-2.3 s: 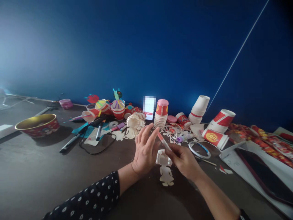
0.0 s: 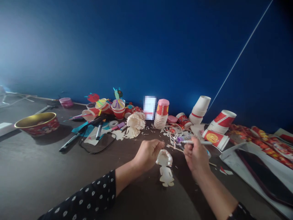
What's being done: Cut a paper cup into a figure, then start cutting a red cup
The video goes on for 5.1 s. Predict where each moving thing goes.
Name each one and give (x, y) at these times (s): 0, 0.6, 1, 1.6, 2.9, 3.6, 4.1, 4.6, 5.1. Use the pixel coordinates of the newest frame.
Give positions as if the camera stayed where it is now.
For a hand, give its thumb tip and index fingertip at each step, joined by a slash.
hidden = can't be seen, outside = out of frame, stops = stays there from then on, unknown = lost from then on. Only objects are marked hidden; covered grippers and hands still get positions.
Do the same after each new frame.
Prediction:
white marker with orange ends: (195, 142) (183, 148) (178, 149) (177, 150) (176, 149) stops
left hand: (165, 143)/(163, 153) (160, 155)/(163, 147) (162, 164)/(165, 147) (162, 166)/(165, 148) stops
right hand: (187, 135)/(190, 147) (173, 147)/(175, 153) (169, 149)/(172, 154) (168, 149)/(170, 154) (169, 149)/(171, 154) (167, 150)/(169, 154) stops

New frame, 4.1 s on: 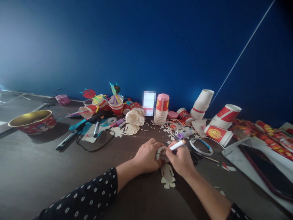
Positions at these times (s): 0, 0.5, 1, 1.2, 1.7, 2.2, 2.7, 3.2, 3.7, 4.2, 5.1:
white marker with orange ends: (174, 147) (177, 145) (174, 146) (174, 147) (182, 145) (179, 146) stops
right hand: (167, 147)/(169, 152) (169, 145)/(170, 150) (167, 146)/(168, 150) (167, 147)/(168, 151) (174, 143)/(176, 149) (171, 145)/(173, 151) (170, 145)/(172, 150) stops

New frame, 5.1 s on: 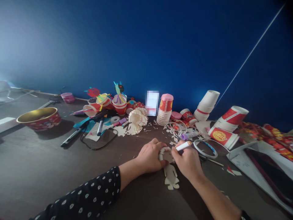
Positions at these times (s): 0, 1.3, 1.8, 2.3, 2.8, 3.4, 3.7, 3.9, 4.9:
white marker with orange ends: (180, 147) (180, 148) (180, 148) (185, 147) (181, 147) (180, 147) (188, 145) (188, 145) (182, 147)
right hand: (174, 146)/(175, 150) (173, 147)/(173, 151) (174, 148)/(174, 151) (177, 145)/(178, 151) (174, 146)/(175, 151) (173, 147)/(174, 151) (179, 143)/(181, 147) (178, 143)/(180, 148) (173, 146)/(176, 151)

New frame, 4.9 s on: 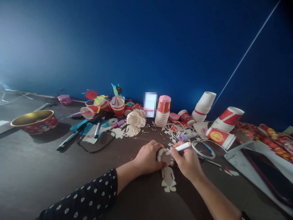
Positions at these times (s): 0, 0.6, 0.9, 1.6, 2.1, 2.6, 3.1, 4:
white marker with orange ends: (180, 148) (177, 148) (174, 148) (181, 147) (176, 148) (183, 146) (183, 147) (187, 147)
left hand: (165, 166)/(165, 151) (164, 166)/(165, 150) (164, 165)/(165, 150) (164, 166)/(165, 150) (164, 166)/(165, 150) (167, 166)/(165, 148) (161, 160)/(166, 147) (163, 166)/(166, 151)
right hand: (171, 147)/(174, 153) (170, 148)/(172, 152) (167, 148)/(170, 153) (172, 146)/(175, 153) (169, 149)/(171, 153) (174, 144)/(177, 151) (178, 142)/(180, 152) (178, 143)/(179, 149)

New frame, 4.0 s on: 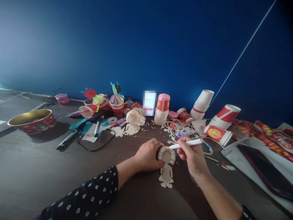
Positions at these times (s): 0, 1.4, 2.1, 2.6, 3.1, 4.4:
white marker with orange ends: (186, 144) (179, 150) (179, 150) (183, 150) (183, 151) (184, 152)
right hand: (177, 140)/(178, 146) (171, 149)/(174, 153) (171, 148)/(174, 154) (175, 148)/(177, 153) stops

